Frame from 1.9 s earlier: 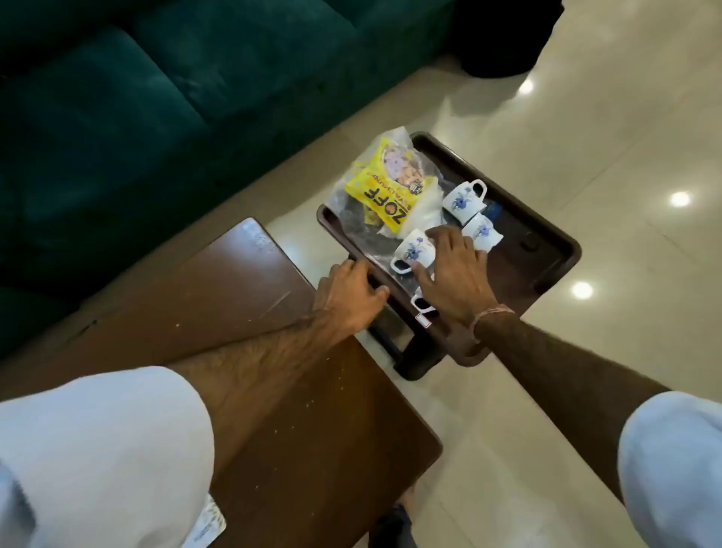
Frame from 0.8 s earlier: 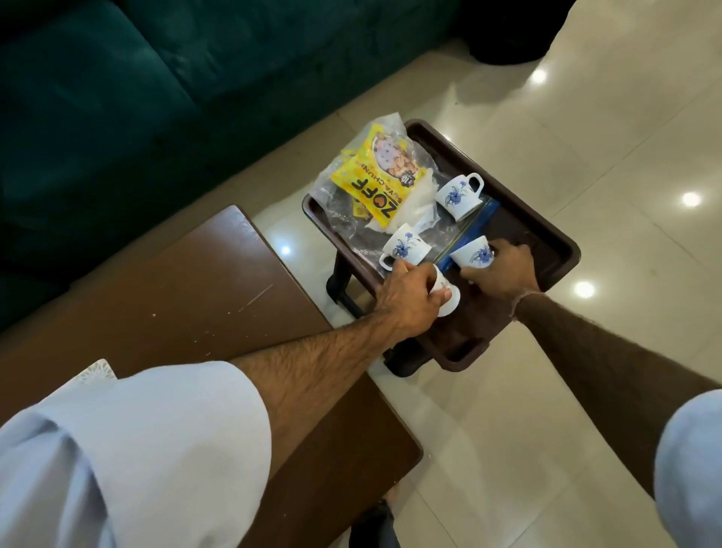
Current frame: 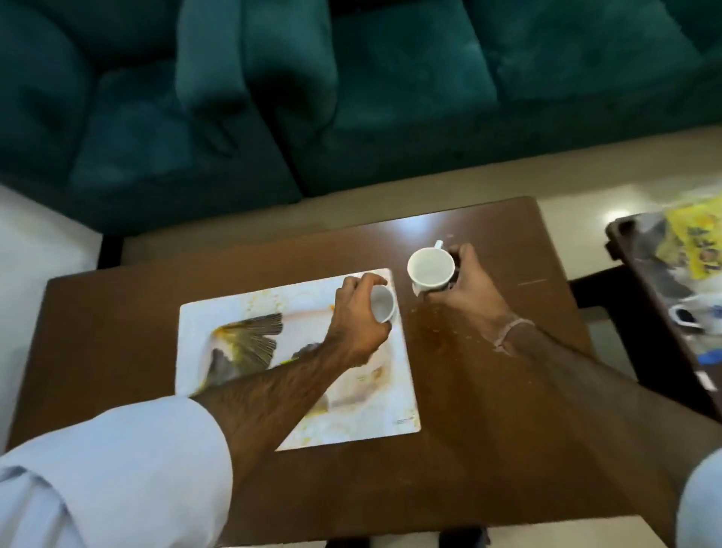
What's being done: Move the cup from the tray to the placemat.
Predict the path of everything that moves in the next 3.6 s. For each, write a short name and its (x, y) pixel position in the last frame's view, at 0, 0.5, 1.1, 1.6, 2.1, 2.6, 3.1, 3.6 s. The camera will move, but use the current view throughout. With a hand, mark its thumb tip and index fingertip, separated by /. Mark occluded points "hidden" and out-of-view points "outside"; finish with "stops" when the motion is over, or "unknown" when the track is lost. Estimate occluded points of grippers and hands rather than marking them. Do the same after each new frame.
white cup with blue flowers: (381, 303) (239, 365) (245, 376) (236, 380) stops
white cup with blue flowers: (431, 269) (265, 328) stops
white cup with blue flowers: (704, 313) (704, 313) (704, 313) (704, 313) (704, 313) (714, 312) outside outside
left hand: (392, 325)/(384, 285) (263, 381)/(249, 343) (280, 396)/(256, 349) (267, 329)/(250, 299) (410, 266)/(391, 225) (652, 288)/(640, 245) outside/(711, 292) outside
right hand: (420, 298)/(441, 259) (274, 353)/(270, 313) (279, 349)/(260, 323) (302, 322)/(283, 279) (433, 262)/(440, 218) (672, 271)/(695, 238) outside outside

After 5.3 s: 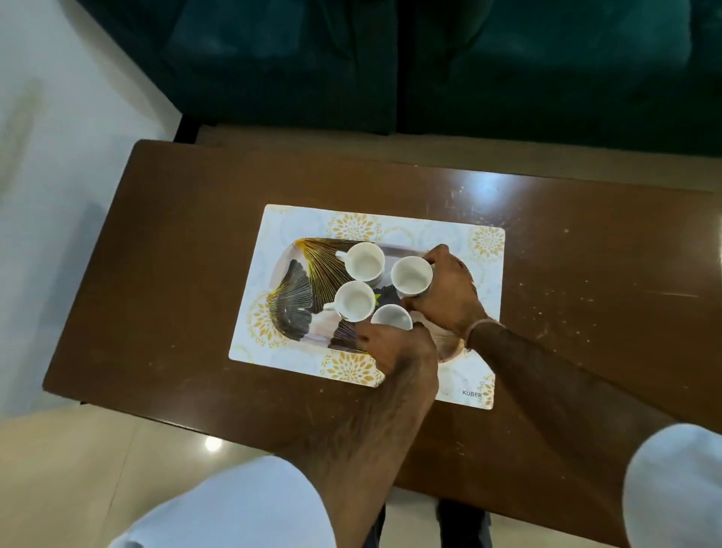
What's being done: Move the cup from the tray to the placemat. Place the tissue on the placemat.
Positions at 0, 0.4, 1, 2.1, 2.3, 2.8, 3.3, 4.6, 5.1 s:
white cup with blue flowers: (364, 262) (364, 262) (364, 262) (347, 265) (348, 263) (353, 268) stops
white cup with blue flowers: (412, 276) (399, 271) (386, 268) stops
right hand: (397, 299)/(424, 265) (386, 292)/(411, 257) (382, 302)/(391, 243) (388, 298)/(385, 277) (388, 300)/(385, 277) (390, 296)/(402, 265) (600, 246)/(622, 214) outside unknown

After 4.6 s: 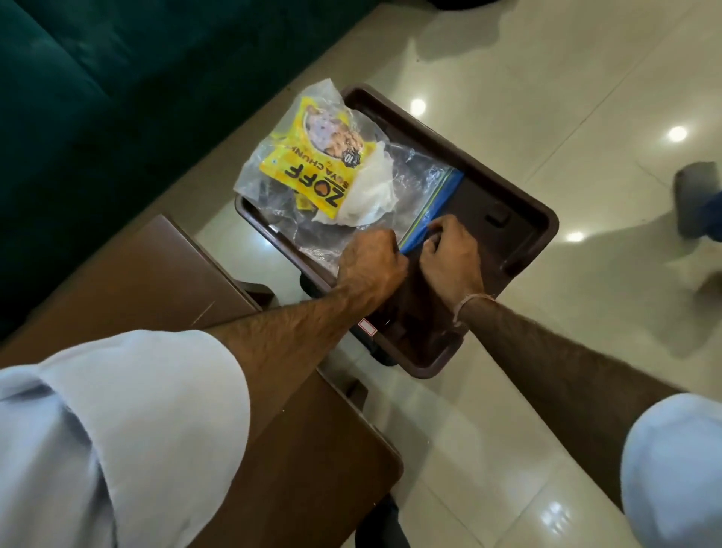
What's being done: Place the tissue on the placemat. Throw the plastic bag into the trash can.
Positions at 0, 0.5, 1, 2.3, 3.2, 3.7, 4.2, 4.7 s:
white tissue: (369, 192) (386, 191) (402, 189) (91, 489) outside (21, 538) stops
clear zip bag with blue seal: (344, 186) (338, 164) (342, 166) (362, 188) stops
left hand: (396, 253)/(392, 251) (379, 206)/(378, 207) (377, 203)/(372, 206) (58, 532)/(58, 525) outside outside (120, 343)/(112, 359) (362, 243)/(341, 247)

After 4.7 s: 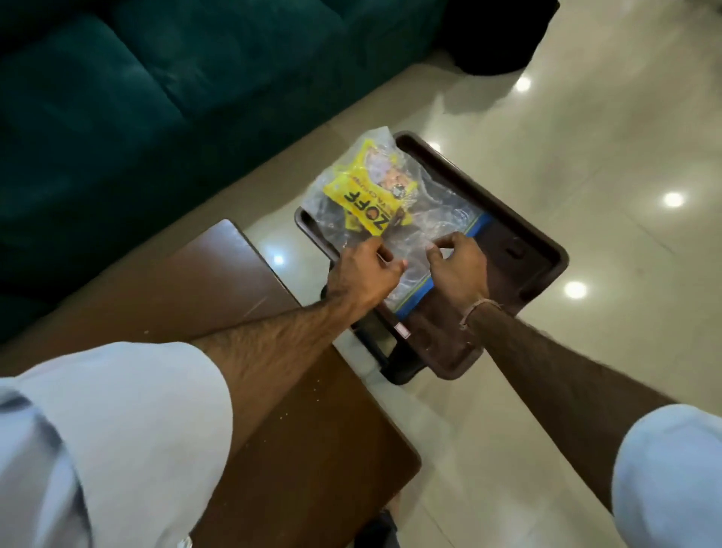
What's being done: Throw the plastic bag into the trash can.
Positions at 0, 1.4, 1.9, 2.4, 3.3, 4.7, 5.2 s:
clear zip bag with blue seal: (395, 215) hidden (391, 224) (393, 237) (385, 221) (364, 230) (310, 100)
yellow ZOFF snack packets: (371, 190) hidden hidden (410, 230) (464, 207) (444, 248) (444, 248)

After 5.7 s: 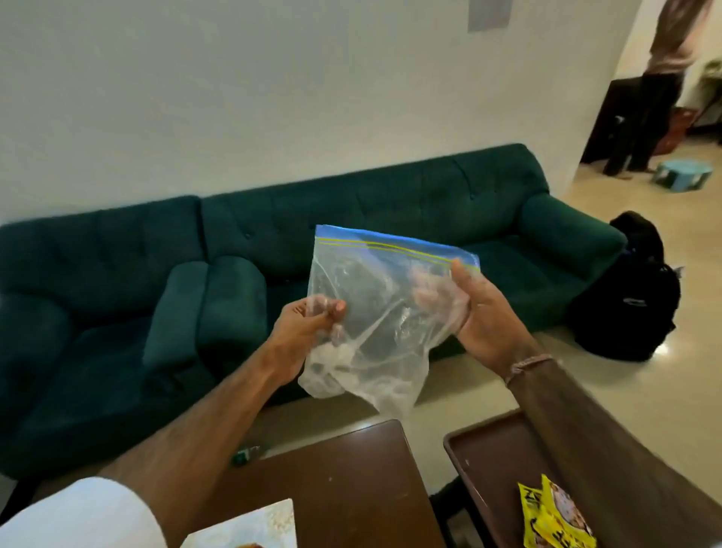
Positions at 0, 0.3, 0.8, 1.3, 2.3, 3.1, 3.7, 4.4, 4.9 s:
clear zip bag with blue seal: (384, 316) (213, 280) outside hidden hidden outside outside outside outside
left hand: (351, 311)/(343, 318) (167, 266)/(177, 276) outside unknown
right hand: (451, 264)/(428, 264) (277, 281)/(310, 246) outside unknown

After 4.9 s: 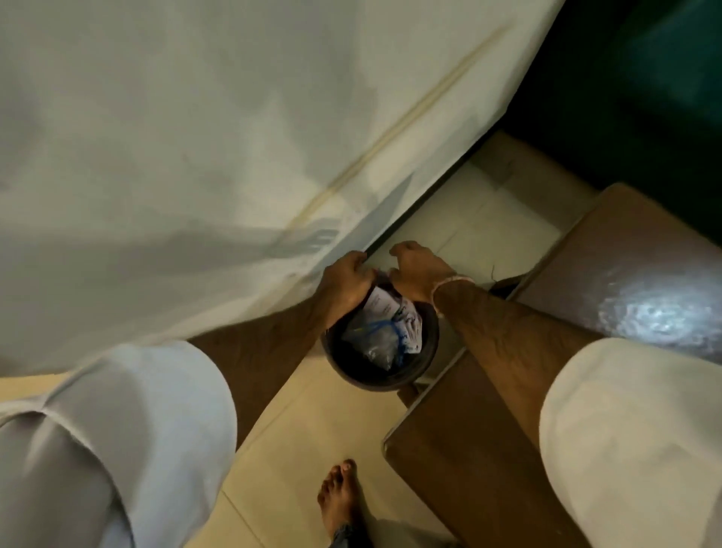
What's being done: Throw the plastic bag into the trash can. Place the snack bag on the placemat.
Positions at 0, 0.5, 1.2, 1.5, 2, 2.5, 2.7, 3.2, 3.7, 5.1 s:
left hand: (375, 272)/(367, 262) outside unknown
right hand: (391, 271)/(395, 252) outside unknown

